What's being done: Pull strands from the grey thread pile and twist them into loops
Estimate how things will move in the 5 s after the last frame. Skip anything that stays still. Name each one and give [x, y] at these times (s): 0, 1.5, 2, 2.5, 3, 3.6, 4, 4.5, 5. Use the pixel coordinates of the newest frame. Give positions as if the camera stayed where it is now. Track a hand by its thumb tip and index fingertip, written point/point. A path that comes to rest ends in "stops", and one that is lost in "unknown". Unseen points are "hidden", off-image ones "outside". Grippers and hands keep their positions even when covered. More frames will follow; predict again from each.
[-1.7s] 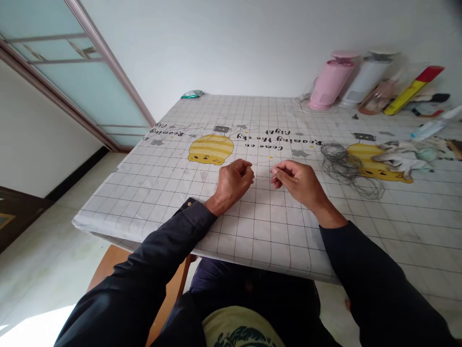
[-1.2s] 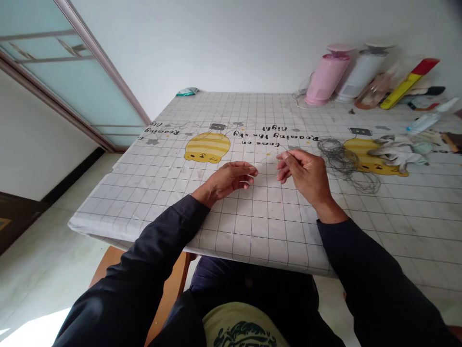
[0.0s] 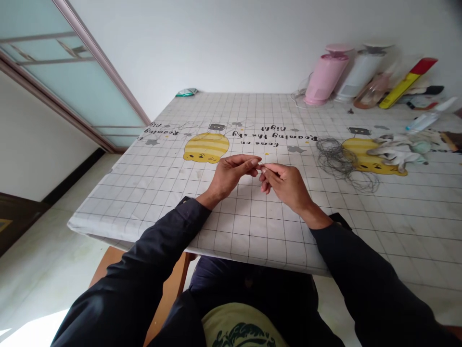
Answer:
thin grey thread strand: [260, 165] [262, 172] [263, 165] [261, 171] [261, 170] [273, 166] [266, 163] stops
left hand: [260, 161]/[260, 160] [259, 175]/[260, 179] [261, 163]/[257, 164] [255, 175]/[262, 180] [252, 174]/[260, 174] [265, 173]/[259, 175] [250, 169]/[255, 169] [251, 175]/[259, 172] [251, 166]/[255, 169]
right hand: [259, 167]/[258, 177] [266, 170]/[264, 174] [265, 167]/[266, 178] [260, 169]/[263, 181] [265, 171]/[262, 178] [281, 153]/[279, 160] [274, 159]/[272, 162] [276, 162]/[272, 168] [275, 162]/[272, 169]

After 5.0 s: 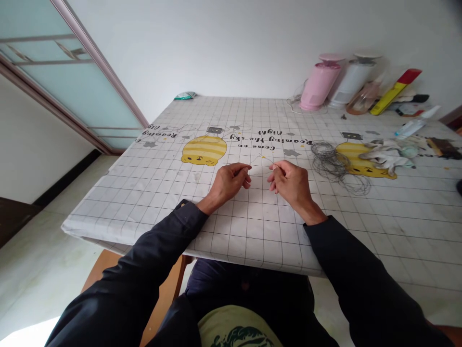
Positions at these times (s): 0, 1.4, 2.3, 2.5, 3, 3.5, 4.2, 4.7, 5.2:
thin grey thread strand: [261, 167] [263, 168] [261, 170] [260, 170] [266, 167] [257, 154] [263, 149] hidden hidden
left hand: [248, 169]/[252, 171] [248, 172]/[249, 173] [246, 174]/[246, 177] [246, 173]/[245, 175] [250, 174]/[248, 168] [243, 175]/[241, 178] stops
right hand: [271, 165]/[269, 171] [276, 166]/[278, 177] [272, 170]/[276, 179] [272, 171]/[276, 180] [275, 171]/[275, 179] [259, 147]/[259, 153] [263, 140]/[264, 147] [372, 157]/[366, 158] [371, 182]/[371, 186]

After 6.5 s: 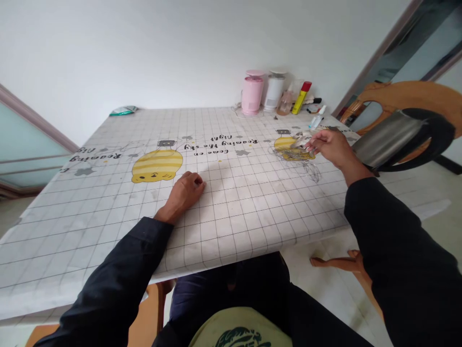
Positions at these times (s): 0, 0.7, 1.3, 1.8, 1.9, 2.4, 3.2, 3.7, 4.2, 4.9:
tangled grey thread pile: [297, 160] [298, 173] stops
thin grey thread strand: [308, 146] [315, 150] [320, 149] [310, 151] [304, 151] [299, 152] [310, 163] [327, 162] [232, 159] [216, 161]
left hand: [202, 184]/[200, 186] [202, 184]/[200, 186] [202, 184]/[200, 186] [203, 184]/[200, 186] [203, 184]/[200, 186] [203, 184]/[200, 186] [203, 185]/[200, 186] [204, 183]/[201, 185] [225, 188]/[223, 174] [210, 157]/[210, 174]
right hand: [307, 141]/[309, 143] [318, 150]/[315, 154] [326, 147]/[321, 150] [306, 142]/[298, 149] [306, 143]/[299, 149] [299, 155]/[293, 158] [316, 163]/[307, 164] [337, 164]/[324, 160] [236, 150]/[237, 152] [228, 150]/[225, 160]

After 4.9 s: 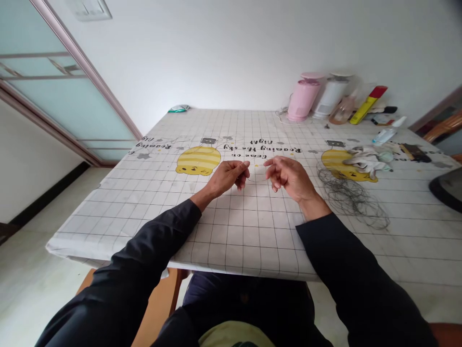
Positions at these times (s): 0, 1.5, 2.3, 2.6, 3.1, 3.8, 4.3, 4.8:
thin grey thread strand: [258, 166] [250, 184] [251, 176] [254, 178] [260, 171] [254, 170] [248, 175] [251, 173]
left hand: [253, 161]/[248, 177] [246, 172]/[248, 173] [243, 173]/[245, 178] [248, 177]/[243, 183] [250, 170]/[243, 162] [249, 169]/[250, 168] [246, 165]/[245, 173] [243, 167]/[242, 169]
right hand: [274, 157]/[266, 166] [261, 177]/[253, 178] [262, 182]/[256, 178] [261, 180]/[256, 180] [265, 175]/[264, 174] [260, 175]/[257, 183] [253, 183]/[252, 190] [258, 175]/[257, 181]

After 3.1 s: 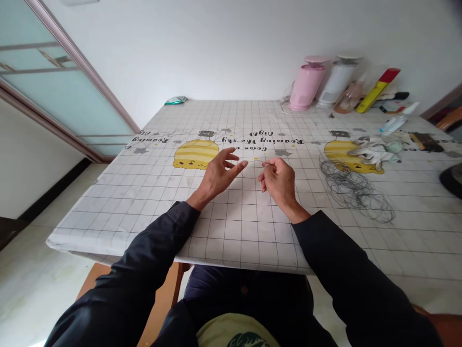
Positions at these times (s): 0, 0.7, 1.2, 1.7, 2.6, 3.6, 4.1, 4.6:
thin grey thread strand: [258, 164] [252, 163] [246, 169] [249, 166] [251, 170] [252, 171] [251, 166] [250, 170]
left hand: [248, 163]/[241, 155] [246, 162]/[248, 161] [243, 158]/[242, 167] [240, 160]/[240, 162] [236, 175]/[237, 182] [242, 175]/[237, 182] [242, 166]/[239, 172] [246, 173]/[242, 178]
right hand: [264, 168]/[263, 167] [259, 168]/[256, 177] [251, 177]/[250, 184] [257, 168]/[255, 174] [259, 161]/[262, 168] [259, 161]/[260, 169] [259, 163]/[261, 169] [258, 167]/[255, 157]

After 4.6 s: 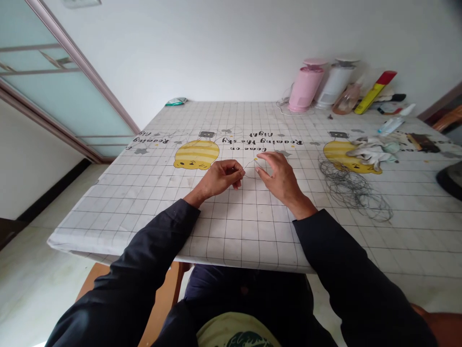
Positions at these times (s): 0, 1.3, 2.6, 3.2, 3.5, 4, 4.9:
thin grey thread strand: [250, 170] [247, 160] [251, 161] [254, 161] [261, 159] [266, 134] hidden
left hand: [246, 173]/[242, 178] [239, 170]/[233, 176] [240, 158]/[241, 170] [245, 167]/[242, 176] [242, 172]/[238, 182] [245, 179]/[242, 187] [245, 180]/[243, 187]
right hand: [258, 167]/[255, 157] [266, 159]/[261, 169] [265, 168]/[264, 174] [267, 168]/[265, 172] [279, 159]/[277, 163] [271, 130]/[268, 133] unknown

